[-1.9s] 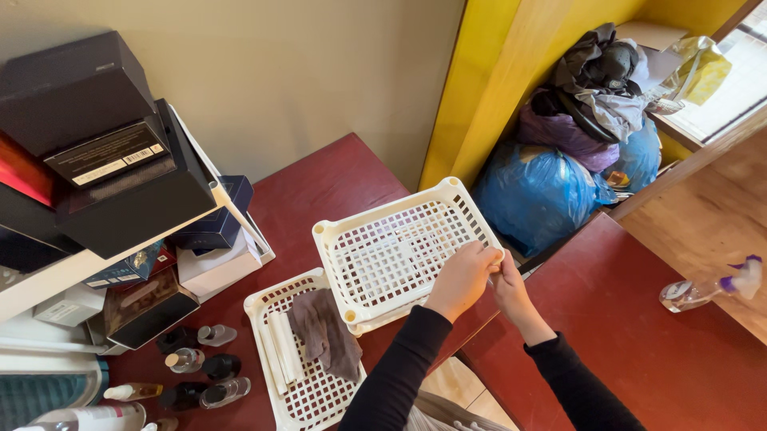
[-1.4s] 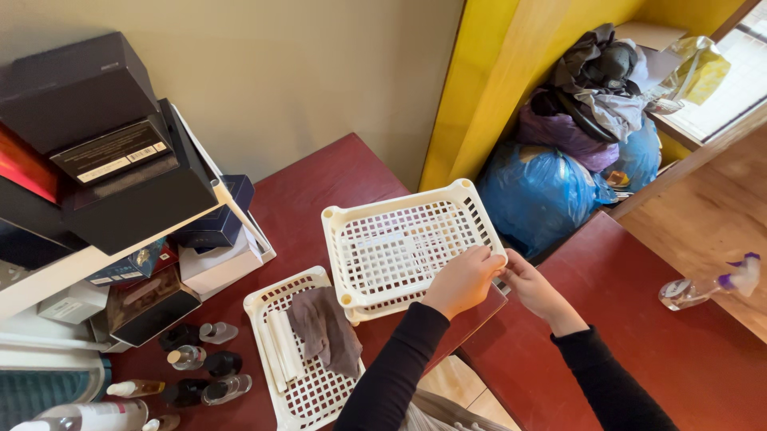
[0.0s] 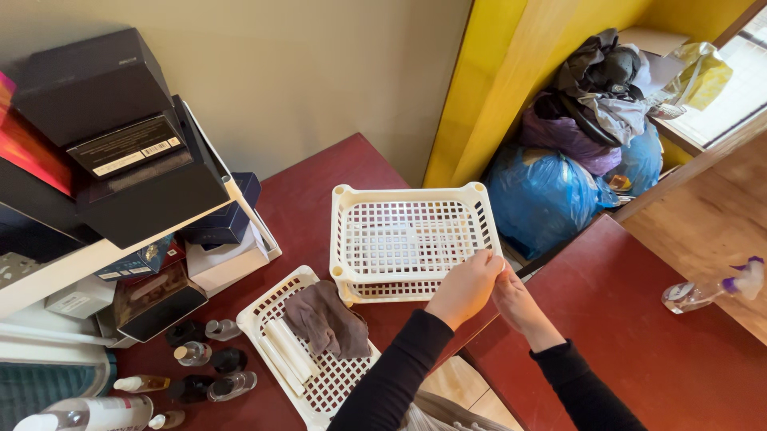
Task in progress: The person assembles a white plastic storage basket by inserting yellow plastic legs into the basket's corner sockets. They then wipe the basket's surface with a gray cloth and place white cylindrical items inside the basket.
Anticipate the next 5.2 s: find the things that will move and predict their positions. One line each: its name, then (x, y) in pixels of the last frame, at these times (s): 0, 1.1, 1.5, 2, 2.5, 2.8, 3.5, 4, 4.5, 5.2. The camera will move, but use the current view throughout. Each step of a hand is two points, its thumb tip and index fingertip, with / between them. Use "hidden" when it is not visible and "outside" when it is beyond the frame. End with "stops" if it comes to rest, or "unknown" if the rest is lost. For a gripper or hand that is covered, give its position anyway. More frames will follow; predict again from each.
left hand: (495, 274)/(494, 268) (493, 273)/(493, 253) (383, 277)/(365, 255) (371, 283)/(361, 277) (372, 279)/(367, 266) (375, 278)/(368, 259) (369, 281)/(385, 273) (371, 279)/(386, 282) (365, 281)/(382, 276) (345, 222)/(355, 217)
right hand: (507, 269)/(483, 253) (514, 255)/(488, 246) (475, 255)/(485, 237) (372, 288)/(360, 263) (372, 288)/(359, 264) (374, 287)/(362, 265) (380, 287)/(365, 264) (383, 286)/(365, 264) (386, 288)/(371, 267) (386, 301)/(376, 269)

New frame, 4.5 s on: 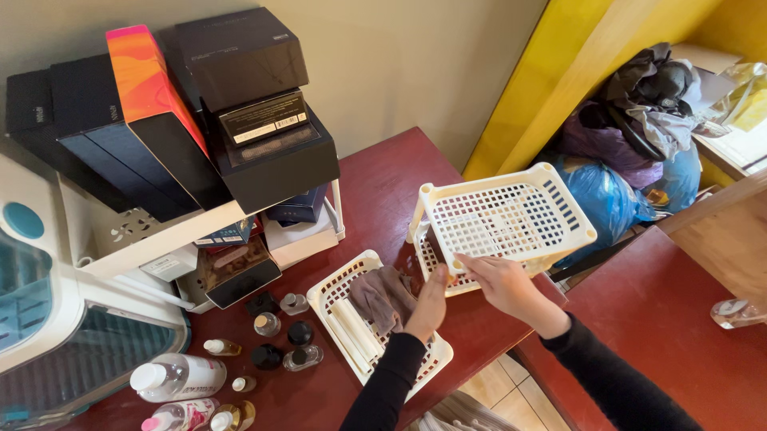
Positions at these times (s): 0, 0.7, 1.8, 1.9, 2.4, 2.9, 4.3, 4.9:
white perforated basket tray: (505, 220) (508, 221) (474, 201) (477, 201) (479, 208) (481, 208) (483, 212) (476, 206)
white basket with four yellowish legs: (479, 239) (483, 243) (459, 228) (462, 227) (462, 234) stops
brown box with silver lid: hidden hidden (450, 235) (453, 235) (456, 245) (460, 247) (473, 246) (482, 242)
left hand: (439, 269)/(450, 266) (424, 210)/(428, 207) (457, 272)/(453, 262) (462, 272)/(462, 266) (472, 281)/(476, 275) (472, 279)/(478, 276) (401, 195)/(400, 195) (416, 237)/(406, 240)
right hand: (469, 276)/(457, 254) (469, 289)/(461, 256) (514, 270)/(502, 251) (493, 279)/(483, 258) (489, 285)/(486, 272) (493, 279)/(491, 270) (521, 281)/(495, 257) (554, 242)/(530, 236)

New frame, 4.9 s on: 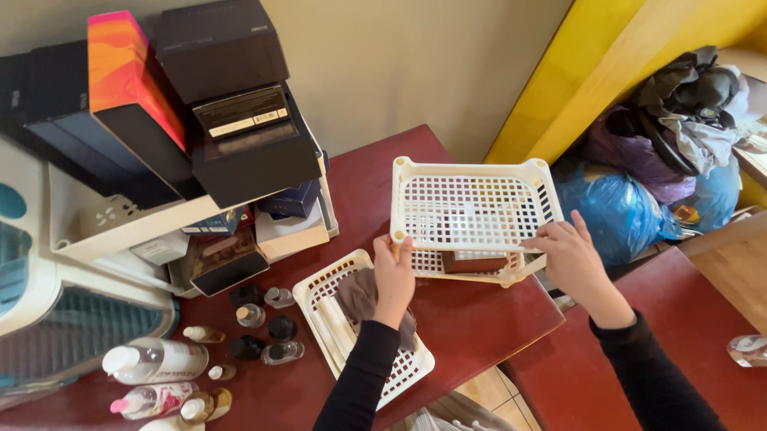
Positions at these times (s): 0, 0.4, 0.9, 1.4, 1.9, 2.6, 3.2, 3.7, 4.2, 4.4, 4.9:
white perforated basket tray: (472, 210) (482, 221) (490, 232) (489, 233) (489, 231) (490, 226) (492, 231) (462, 215) (461, 213) (468, 213) (468, 212)
white basket with four yellowish legs: (457, 237) (466, 244) (468, 250) (466, 248) (466, 246) (466, 249) (465, 249) (450, 243) (454, 241) (459, 240) (461, 239)
brown box with silver lid: (475, 248) (490, 254) hidden hidden hidden hidden hidden hidden hidden hidden hidden
left hand: (407, 237)/(398, 238) (440, 269)/(422, 267) (425, 287)/(430, 273) (430, 292)/(437, 265) (431, 294)/(446, 282) (430, 289)/(444, 291) (398, 206)/(413, 209) (383, 241)/(391, 235) (420, 282)/(420, 266) (426, 290)/(427, 274) (441, 289)/(440, 277)
right hand: (551, 254)/(526, 246) (563, 247)/(542, 244) (471, 299)/(463, 267) (443, 295)/(444, 284) (447, 300)/(442, 284) (449, 295)/(446, 279) (452, 300)/(451, 286) (485, 292)/(472, 281) (536, 266)/(515, 263) (546, 262)/(521, 258) (450, 293)/(448, 274)

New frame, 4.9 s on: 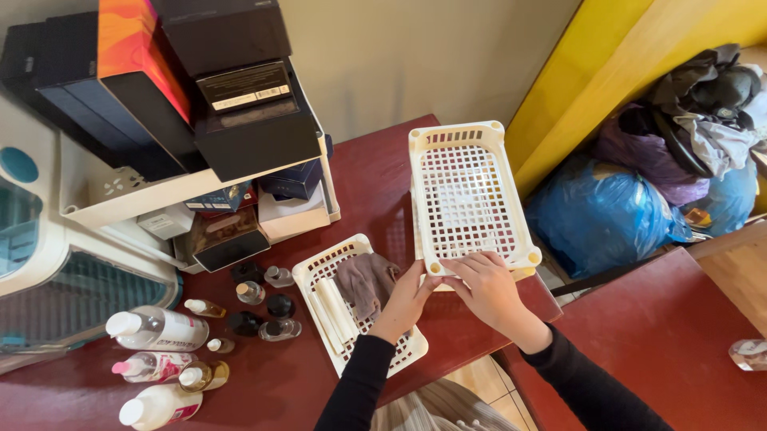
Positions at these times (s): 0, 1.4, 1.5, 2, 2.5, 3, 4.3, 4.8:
white perforated basket tray: (469, 200) (469, 200) (470, 199) (470, 198) (468, 195) (472, 199) (401, 224) (356, 292)
left hand: (437, 275)/(437, 264) (447, 277)/(452, 270) (446, 277)/(451, 265) (446, 274)/(450, 263) (453, 277)/(457, 275) (445, 276)/(450, 260) (371, 287)/(354, 256) (325, 331)/(317, 305)
right hand: (446, 280)/(445, 260) (458, 271)/(448, 258) (459, 271)/(449, 259) (464, 273)/(453, 258) (463, 267)/(451, 252) (455, 274)/(450, 257) (479, 264)/(474, 227) (434, 302)/(429, 271)

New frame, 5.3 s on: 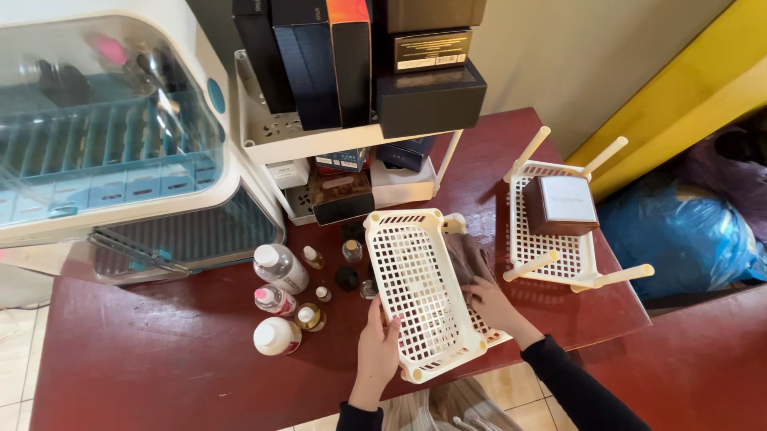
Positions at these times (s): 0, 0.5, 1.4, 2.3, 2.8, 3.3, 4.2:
white perforated basket tray: (419, 293) (397, 280) (389, 289) (453, 289) stops
gray cloth: (467, 261) (484, 230) (489, 240) stops
bunch of white plastic rods: hidden hidden (435, 270) (440, 283) (426, 288) stops
left hand: (396, 316)/(382, 291) (373, 306)/(361, 281) (367, 309)/(354, 281) (423, 321)/(411, 294) (463, 300)/(431, 263) (541, 268)/(548, 248) (545, 210)/(533, 213)
right hand: (470, 296)/(462, 286) (488, 276)/(484, 259) (441, 298)/(440, 266) (445, 303)/(445, 273) (546, 267)/(544, 254) (535, 284)/(536, 268) (579, 225)/(603, 218)

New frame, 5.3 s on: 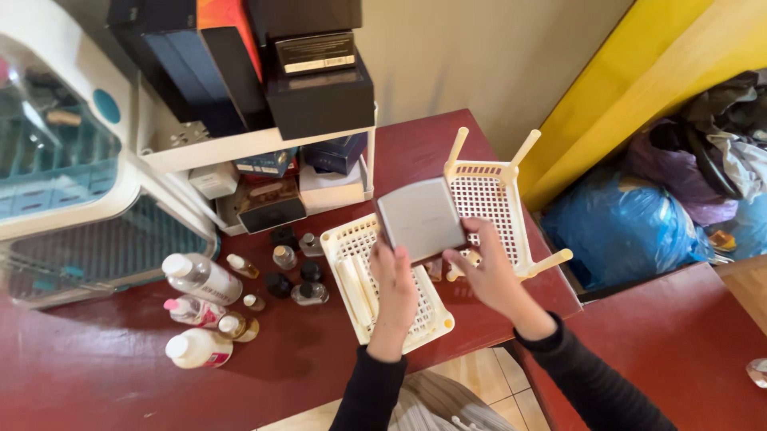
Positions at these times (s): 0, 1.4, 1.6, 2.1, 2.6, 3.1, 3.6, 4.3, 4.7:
brown box with silver lid: (421, 220) (312, 331) (304, 329) stops
left hand: (400, 249)/(384, 225) (331, 342)/(284, 330) (400, 324)/(359, 291) (487, 264)/(485, 229) (483, 269)/(489, 251) (484, 263)/(495, 246) (482, 265)/(485, 251) (479, 267)/(486, 252) (487, 265)/(483, 253)
right hand: (447, 255)/(461, 225) (378, 326)/(370, 300) (486, 260)/(488, 230) (481, 279)/(480, 262) (469, 278)/(472, 268) stops

